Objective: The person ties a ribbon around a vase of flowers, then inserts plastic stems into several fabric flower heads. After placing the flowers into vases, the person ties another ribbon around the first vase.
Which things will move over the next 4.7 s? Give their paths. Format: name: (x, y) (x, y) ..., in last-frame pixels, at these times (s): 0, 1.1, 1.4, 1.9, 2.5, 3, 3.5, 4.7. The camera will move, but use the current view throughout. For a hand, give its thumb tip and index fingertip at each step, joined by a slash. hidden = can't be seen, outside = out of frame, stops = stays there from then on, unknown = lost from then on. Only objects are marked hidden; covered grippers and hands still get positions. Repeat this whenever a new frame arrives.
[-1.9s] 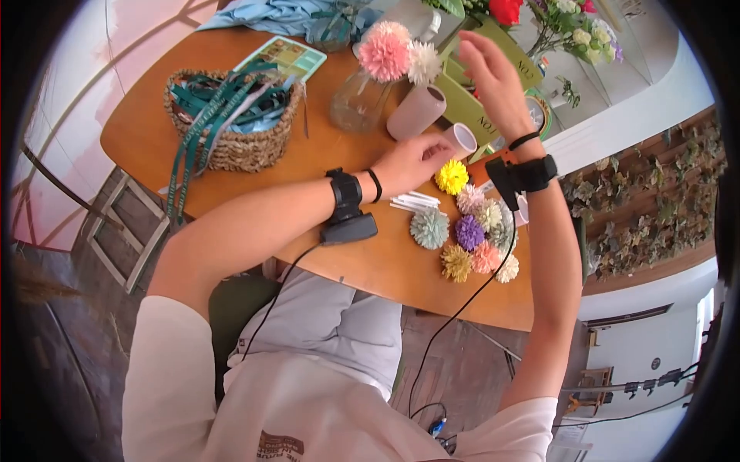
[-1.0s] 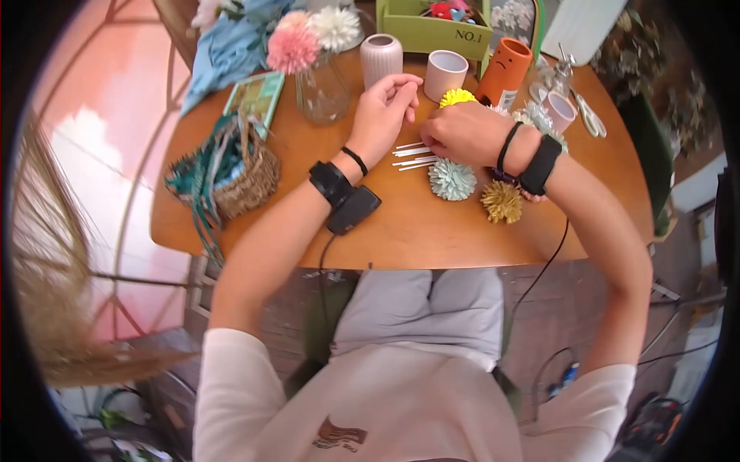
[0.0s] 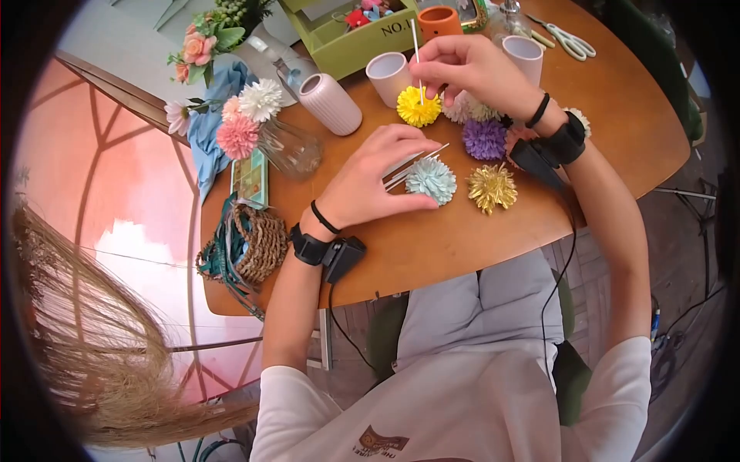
mint green fabric flower head: (431, 181) (394, 136) (392, 134) (395, 135) (380, 127) stops
white plastic stem: (417, 60) (420, 82) (421, 87) (420, 89) (424, 100) (423, 115) stops
left hand: (428, 194)/(434, 148) (370, 120)/(395, 114) (369, 118)/(395, 113) (368, 118)/(395, 113) (359, 117)/(379, 106) (355, 116)/(373, 103) (356, 116)/(373, 108) (357, 116)/(372, 110)
right hand: (419, 70)/(417, 76) (424, 87)/(410, 91) (424, 89)/(413, 95) (422, 93)/(411, 100) (424, 98)/(411, 109) (421, 120)/(418, 120) (422, 125)/(422, 125) (425, 120)/(419, 115)

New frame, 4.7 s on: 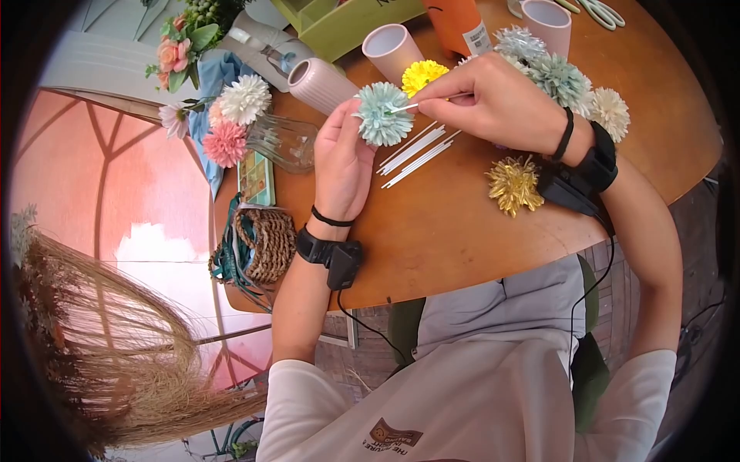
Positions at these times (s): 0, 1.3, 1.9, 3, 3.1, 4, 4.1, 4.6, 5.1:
mint green fabric flower head: (383, 113) (397, 121) (391, 116) (391, 67) (386, 65) (303, 43) (266, 22) (253, 42) (283, 64)
white plastic stem: (434, 102) (451, 109) (441, 106) (394, 117) (394, 113) (317, 91) (283, 69) (270, 78) hidden
left hand: (351, 106)/(370, 96) (380, 120)/(377, 101) (369, 113)/(366, 97) (403, 136)/(411, 133) (400, 133)/(403, 134) (349, 112)/(348, 109) (332, 110)/(327, 103) (323, 116)/(275, 104) (328, 115)/(272, 103)
right hand: (432, 107)/(425, 101) (433, 119)/(431, 120) (435, 107)/(437, 117) (401, 119)/(392, 110) (402, 115)/(388, 89) (293, 48)/(296, 24) (251, 27)/(259, 4) (242, 52)/(249, 24) (269, 68)/(278, 37)

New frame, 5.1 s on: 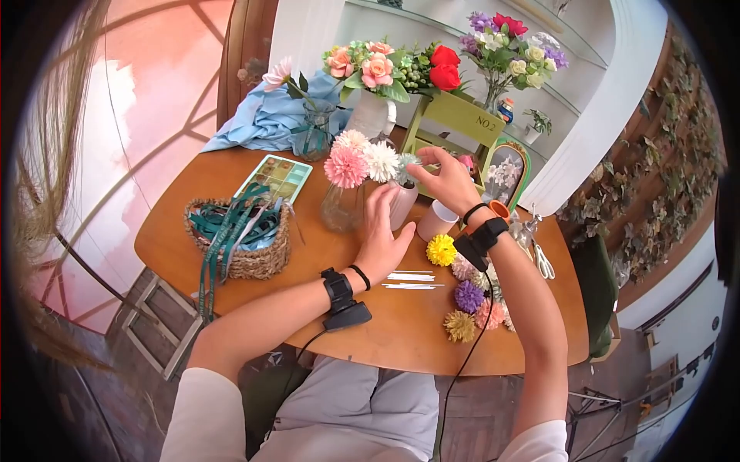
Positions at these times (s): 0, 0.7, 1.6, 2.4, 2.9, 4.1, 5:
yellow fabric flower head: (442, 249) (442, 249) (442, 249) (442, 249) (442, 249) (424, 263) (424, 242)
white plastic stem: hidden hidden (410, 269) (451, 246) (468, 251) hidden (457, 251)
left hand: (410, 225)/(397, 187) (422, 233)/(425, 236) (419, 230)/(421, 236) (426, 245)/(429, 243) (433, 259)/(437, 261) (420, 268)/(423, 250) (428, 250)/(429, 226)
right hand: (412, 169)/(423, 156) (440, 256)/(441, 253) (431, 267)/(438, 267) (468, 250)/(469, 247) (475, 247)/(467, 249) (458, 264)/(455, 258) (466, 262)/(463, 252)

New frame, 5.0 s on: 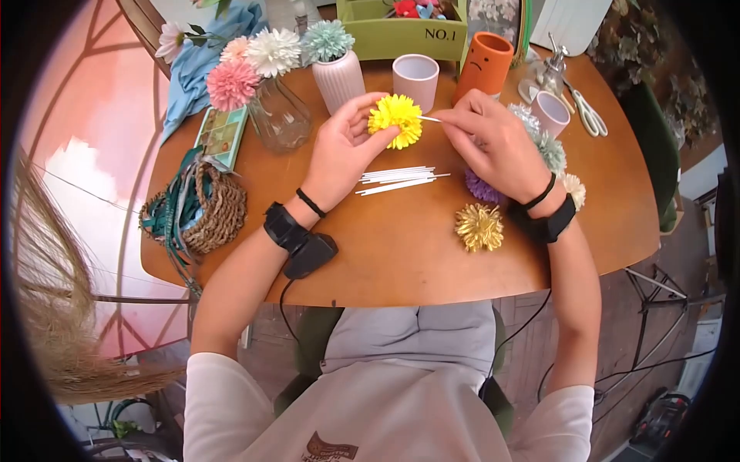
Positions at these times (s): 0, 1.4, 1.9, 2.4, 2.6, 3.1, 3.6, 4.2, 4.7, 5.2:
yellow fabric flower head: (395, 120) (401, 122) (402, 123) (402, 125) (402, 124) (416, 125) (417, 129) (419, 133) (415, 126) (420, 100)
white plastic stem: (437, 120) (442, 130) (444, 131) (444, 132) (446, 132) (443, 130) (444, 133) (440, 137) (439, 125) (449, 106)
left hand: (395, 132)/(387, 97) (399, 135)/(385, 109) (398, 135)/(386, 109) (400, 136)/(386, 111) (400, 137)/(386, 112) (392, 134)/(398, 118) (395, 134)/(402, 122) (397, 137)/(403, 124) (390, 128)/(395, 117) (386, 119)/(396, 108)
right hand: (458, 132)/(446, 118) (454, 138)/(448, 126) (456, 140)/(449, 127) (455, 142)/(446, 129) (457, 139)/(448, 125) (456, 138)/(447, 125) (457, 142)/(447, 128) (452, 145)/(448, 135) (458, 130)/(455, 120) (464, 113)/(461, 105)

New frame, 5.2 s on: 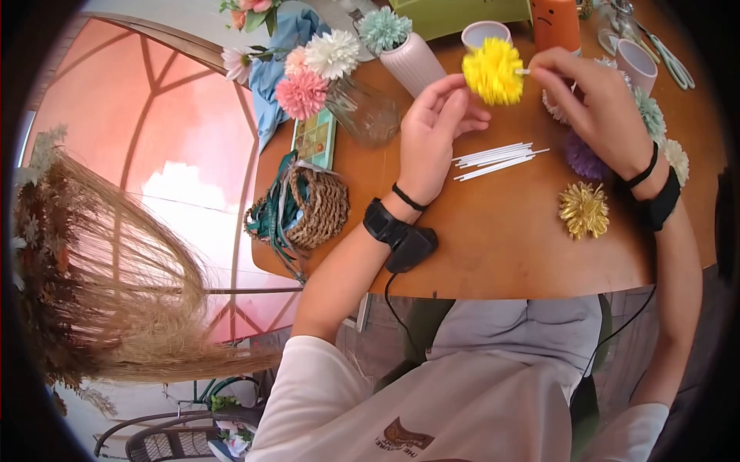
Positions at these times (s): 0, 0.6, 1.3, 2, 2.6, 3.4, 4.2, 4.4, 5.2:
yellow fabric flower head: (494, 70) (513, 36) (522, 62) outside (382, 29) (384, 48) stops
white plastic stem: (525, 72) (517, 89) (506, 111) (408, 25) hidden hidden hidden hidden hidden
left hand: (465, 98)/(474, 83) (504, 135)/(514, 111) (504, 144)/(514, 140) (400, 80)/(471, 105) (400, 84)/(468, 107) (438, 90)/(467, 104) (444, 82)/(476, 103) (440, 83)/(471, 104) (445, 88)/(473, 109)
right hand: (543, 78)/(538, 69) (540, 80)/(517, 69) (518, 106)/(505, 29) outside (385, 46)/(360, 18) (440, 58)/(436, 44) (518, 146)/(518, 139) (520, 144)/(522, 137) (523, 153)/(525, 148)

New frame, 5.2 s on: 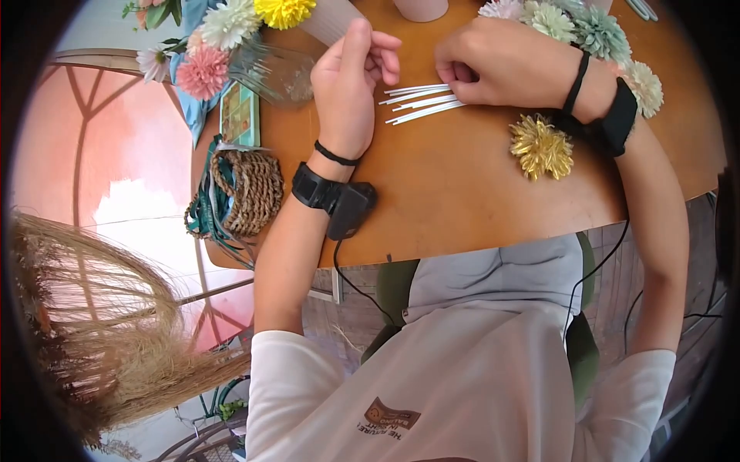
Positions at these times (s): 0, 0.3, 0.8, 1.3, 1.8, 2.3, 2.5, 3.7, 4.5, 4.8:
golden brown fabric flower head: (541, 147) (541, 147) (541, 147) (541, 147) (541, 147) (541, 147) (541, 147) (393, 17) (369, 15) (368, 15)
white plastic stem: (422, 90) (414, 73) (408, 63) (411, 14) (410, 10) (439, 11) (490, 26) outside (435, 4) (435, 7)
white plastic stem: hidden (423, 68) (425, 59) (425, 59) (447, 71) (446, 94) stops
left hand: (354, 26)/(394, 44) (341, 25)/(382, 37) (347, 27)/(386, 34) (362, 30)/(383, 27) (433, 82)/(436, 62) (454, 99)/(456, 91) (492, 138)/(513, 113) (371, 28)/(384, 18) (351, 29)/(362, 1) (349, 31)/(362, 2)
right hand: (462, 83)/(464, 78) (457, 70)/(462, 64) (443, 49)/(442, 39) (439, 10)/(450, 1) outside outside outside outside (429, 7)/outside (431, 8)/outside

